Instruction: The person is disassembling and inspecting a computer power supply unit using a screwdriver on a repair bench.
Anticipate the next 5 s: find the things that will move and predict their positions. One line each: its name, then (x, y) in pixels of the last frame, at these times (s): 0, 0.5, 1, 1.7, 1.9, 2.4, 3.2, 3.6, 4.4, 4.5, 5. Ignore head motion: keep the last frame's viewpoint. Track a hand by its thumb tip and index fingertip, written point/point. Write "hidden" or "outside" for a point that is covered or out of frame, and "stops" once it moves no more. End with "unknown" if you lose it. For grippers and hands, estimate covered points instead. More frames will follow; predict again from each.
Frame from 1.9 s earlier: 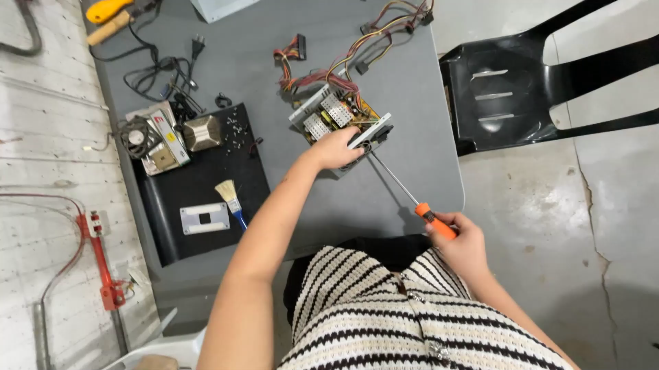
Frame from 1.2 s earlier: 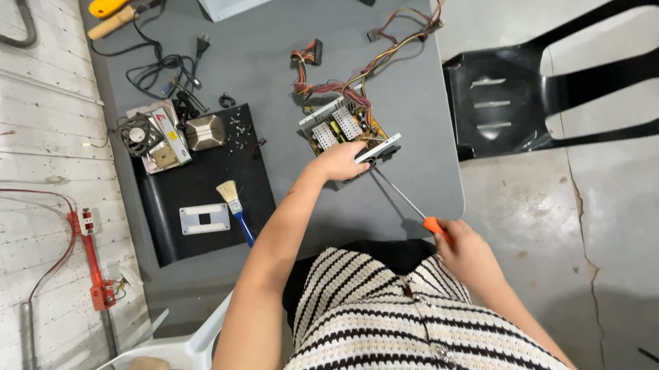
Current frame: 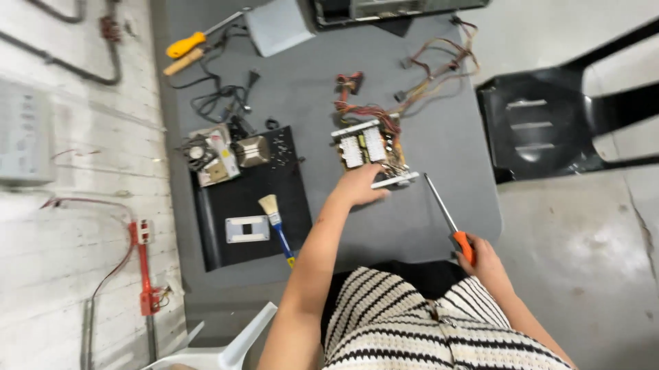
long orange-handled screwdriver: (451, 223) (463, 211) (462, 210) (462, 210) (462, 210) (462, 210) (463, 209) (465, 210) (400, 237) (399, 235) (403, 225)
left hand: (386, 193)/(384, 171) (270, 163)/(272, 158) (286, 150)/(285, 148) (260, 164)/(259, 164) (273, 156)/(275, 152) (280, 145)/(280, 144) (263, 153)/(265, 144) (272, 168)/(287, 145) (322, 176)/(338, 170) (325, 179)/(340, 175) (332, 175)/(347, 166)
right hand: (456, 254)/(467, 234) (466, 238)/(473, 235) (463, 235)/(471, 233) (462, 234)/(472, 233) (462, 235)/(472, 234) (462, 235)/(471, 233) (461, 233)/(471, 234) (464, 238)/(470, 235) (415, 266)/(421, 247) (415, 265)/(420, 245) (418, 258)/(426, 239)

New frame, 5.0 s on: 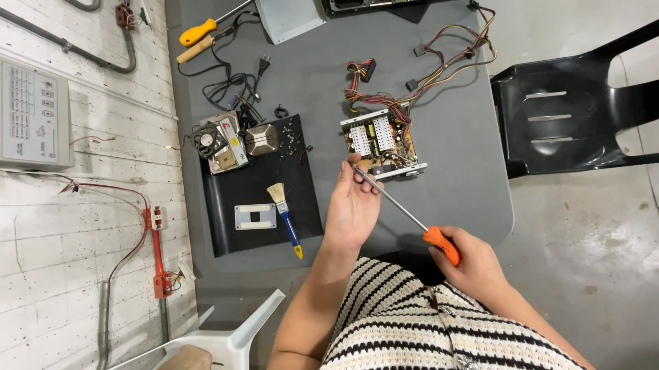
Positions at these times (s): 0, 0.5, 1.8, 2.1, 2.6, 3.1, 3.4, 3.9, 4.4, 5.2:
long orange-handled screwdriver: (413, 218) (415, 216) (476, 222) (482, 231) (471, 232) (464, 220) (462, 213) (463, 215) (463, 226) (466, 229)
left hand: (343, 165)/(358, 156) (352, 165)/(364, 160) (406, 178)/(395, 149) (417, 179)/(411, 163) (414, 171)/(418, 169) (419, 154)/(427, 151) (420, 154)/(425, 148) (420, 157)/(428, 152) (420, 159)/(425, 160) (421, 164)/(419, 164)
right hand: (428, 251)/(437, 232) (435, 247)/(437, 231) (489, 257)/(494, 244) (493, 266)/(495, 253) (483, 265)/(491, 248) (472, 251)/(481, 235) (468, 242)/(477, 228) (469, 244)/(478, 231) (473, 261)/(475, 251) (494, 247)/(480, 253)

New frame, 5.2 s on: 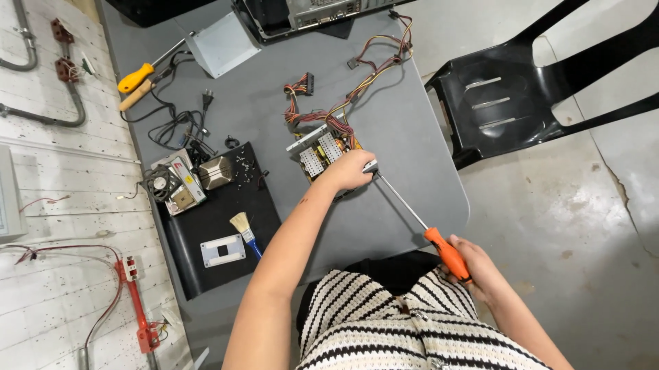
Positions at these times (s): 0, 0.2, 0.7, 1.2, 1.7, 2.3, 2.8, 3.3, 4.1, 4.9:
right hand: (451, 239)/(442, 246) (439, 257)/(449, 239) (434, 266)/(445, 247) (439, 261)/(446, 251) (451, 250)/(454, 249) (451, 253)/(452, 239) (435, 263)/(449, 248) (434, 259)/(453, 240) (438, 252)/(442, 239) (438, 235)/(436, 239)

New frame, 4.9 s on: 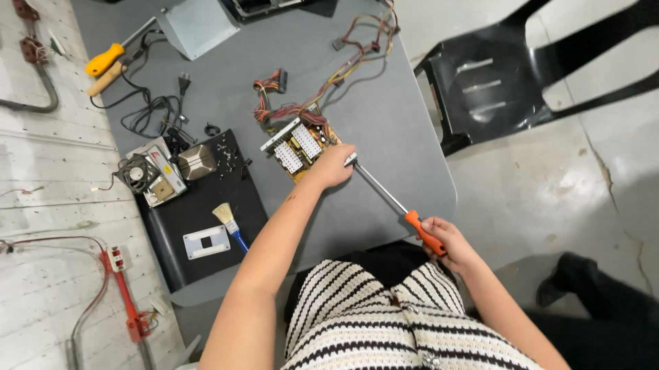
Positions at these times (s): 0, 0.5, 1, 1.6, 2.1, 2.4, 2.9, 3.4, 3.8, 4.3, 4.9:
long orange-handled screwdriver: (403, 210) (401, 206) (409, 199) (404, 205) (403, 209) (420, 211) (379, 219) (373, 217) (371, 215) (369, 214) (390, 210)
left hand: (349, 165)/(347, 165) (350, 161)/(348, 160) (350, 164)/(349, 163) (350, 165)/(351, 162) (352, 168)/(351, 162) (323, 158)/(336, 147) (310, 165)/(311, 149) (307, 159)/(309, 153) (308, 161)/(308, 155) (305, 162)/(302, 159) (319, 161)/(320, 152)
right hand: (423, 224)/(421, 228) (415, 221)/(416, 221) (432, 222)/(426, 207) (414, 234)/(419, 209) (419, 230)/(414, 222) (430, 239)/(431, 225) (405, 249)/(398, 232) (397, 245)/(392, 229) (394, 241)/(391, 226) (392, 242)/(387, 227) (409, 239)/(409, 219)

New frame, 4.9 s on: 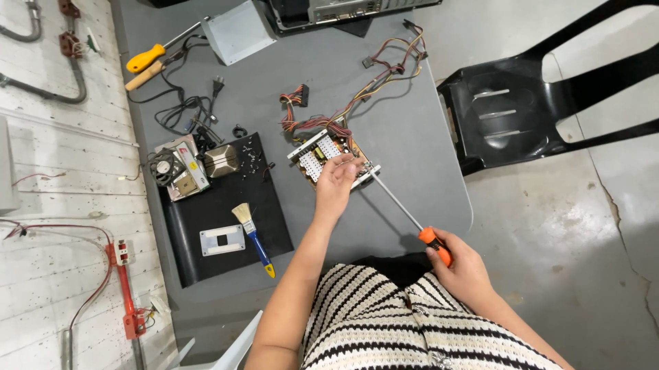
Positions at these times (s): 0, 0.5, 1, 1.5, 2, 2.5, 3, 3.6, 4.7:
long orange-handled screwdriver: (414, 221) (427, 233) (417, 231) (414, 228) (413, 227) (414, 228) (414, 228) (412, 225) (406, 233)
left hand: (352, 167)/(352, 159) (363, 190)/(364, 172) stops
right hand: (432, 251)/(432, 231) (440, 259)/(443, 240) (429, 254)/(431, 238) (425, 253)/(428, 237) (430, 250)/(428, 238) (427, 253)/(429, 235) (428, 251)/(429, 235) (423, 248)/(426, 233) (416, 260)/(425, 244)

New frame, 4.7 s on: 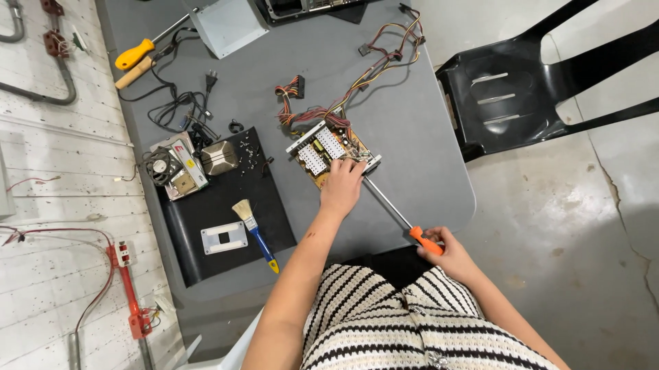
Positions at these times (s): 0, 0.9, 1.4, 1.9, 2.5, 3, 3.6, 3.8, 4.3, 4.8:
open computer power supply unit with cables: (332, 155) (330, 155) (329, 155) (329, 154) (330, 155) (322, 151) stops
long orange-handled screwdriver: (408, 224) (408, 223) (407, 221) (409, 220) (413, 215) (405, 210) (403, 209) (401, 211) (397, 213) (401, 209)
left hand: (361, 180)/(363, 165) (359, 178)/(362, 164) (359, 177)/(360, 163) (358, 175)/(360, 163) (360, 174)/(362, 159) (355, 168)/(356, 152) (351, 166)/(354, 154) stops
right hand: (420, 251)/(428, 235) (440, 241)/(428, 237) (446, 239)/(430, 236) (450, 236)/(430, 240) (435, 254)/(446, 237) (428, 248)/(435, 237) (422, 245)/(439, 227) (427, 239)/(425, 237) (430, 236)/(417, 242) (436, 227)/(423, 238)

